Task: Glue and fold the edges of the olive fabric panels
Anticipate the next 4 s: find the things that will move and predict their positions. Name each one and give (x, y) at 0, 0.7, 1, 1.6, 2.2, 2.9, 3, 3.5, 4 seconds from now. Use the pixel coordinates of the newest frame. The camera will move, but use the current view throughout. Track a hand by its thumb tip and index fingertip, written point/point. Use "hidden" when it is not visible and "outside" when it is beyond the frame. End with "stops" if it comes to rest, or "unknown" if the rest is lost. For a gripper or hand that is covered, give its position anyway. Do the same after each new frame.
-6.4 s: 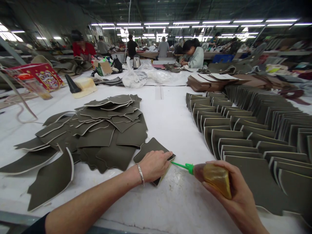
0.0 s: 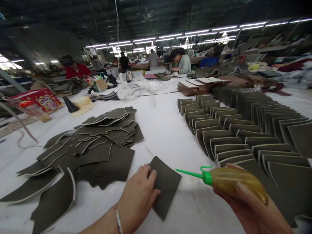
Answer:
glue bottle with green nozzle: (234, 184) (244, 194) (249, 199) (200, 169) (194, 165) (196, 170) (198, 167) (196, 178) (196, 185)
olive fabric panel: (161, 185) (155, 176) (153, 176) (150, 166) stops
left hand: (155, 190)/(157, 178) (167, 192)/(167, 177) (163, 176)/(169, 165) (160, 166)/(169, 164) (164, 168)/(169, 164) (162, 169)/(168, 162) (163, 168)/(168, 162) (161, 169)/(167, 160) (161, 169)/(166, 159)

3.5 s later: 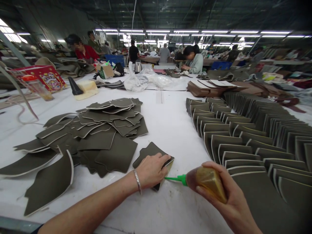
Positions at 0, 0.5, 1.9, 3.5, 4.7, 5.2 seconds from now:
glue bottle with green nozzle: (206, 183) (205, 190) (209, 179) hidden hidden hidden
olive fabric panel: (153, 164) (153, 164) (153, 164) (167, 108) (176, 104) (176, 104)
olive fabric panel: hidden hidden hidden hidden (134, 100) (155, 139)
left hand: (165, 166)/(172, 159) (165, 167)/(171, 157) (166, 167)/(171, 158) (161, 106)/(161, 108) (146, 107)/(144, 106) (150, 126)/(152, 125)
right hand: (199, 183)/(205, 167) (198, 193)/(203, 175) (203, 180)/(210, 165) unknown

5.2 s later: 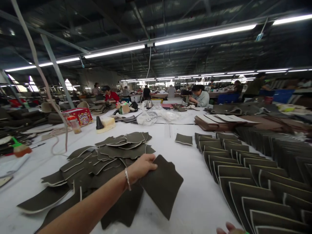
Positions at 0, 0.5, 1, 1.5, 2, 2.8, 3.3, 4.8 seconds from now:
olive fabric panel: (162, 183) outside (161, 218) (158, 221) stops
left hand: (158, 167)/(159, 166) outside outside (168, 229)/outside (168, 229)/(180, 232) (169, 231)/(178, 233) (169, 231)/(176, 233) (170, 229)/(181, 220)

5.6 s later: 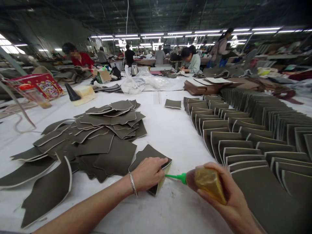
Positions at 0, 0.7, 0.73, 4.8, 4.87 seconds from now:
glue bottle with green nozzle: (205, 183) (208, 175) (207, 177) (232, 187) (232, 187)
olive fabric panel: (151, 168) (150, 167) (150, 167) (173, 103) (173, 103)
left hand: (161, 168)/(171, 164) (161, 169)/(170, 163) (161, 169)/(170, 162) (171, 210)/(168, 175) (169, 208)/(169, 175)
right hand: (200, 182)/(206, 165) (203, 177)/(210, 162) (203, 179)/(209, 163) (244, 182)/(220, 170) (243, 182)/(221, 170)

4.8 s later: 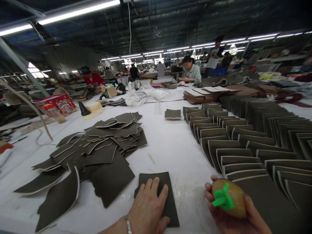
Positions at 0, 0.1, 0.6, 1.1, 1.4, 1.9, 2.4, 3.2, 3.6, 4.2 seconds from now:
glue bottle with green nozzle: (229, 198) (229, 198) (221, 197) (227, 190) (202, 182) (198, 178) (199, 180) (199, 191) (198, 198) (198, 201)
olive fabric panel: (157, 197) (157, 197) (152, 178) (151, 176) (150, 175) (151, 175) (151, 176) stops
left hand: (168, 223)/(166, 186) (166, 220)/(167, 186) (164, 198)/(164, 182) (161, 180)/(164, 175) (160, 179)/(168, 173) (162, 180)/(168, 175) (163, 182)/(168, 173) (162, 182)/(168, 168) stops
right hand: (239, 193)/(217, 181) (238, 192)/(218, 181) (231, 194)/(222, 184) (222, 190)/(229, 171) (194, 185)/(201, 166) (191, 183)/(196, 165) (192, 181)/(197, 165) (192, 188)/(197, 172) (193, 198)/(196, 178) (193, 202)/(196, 183)

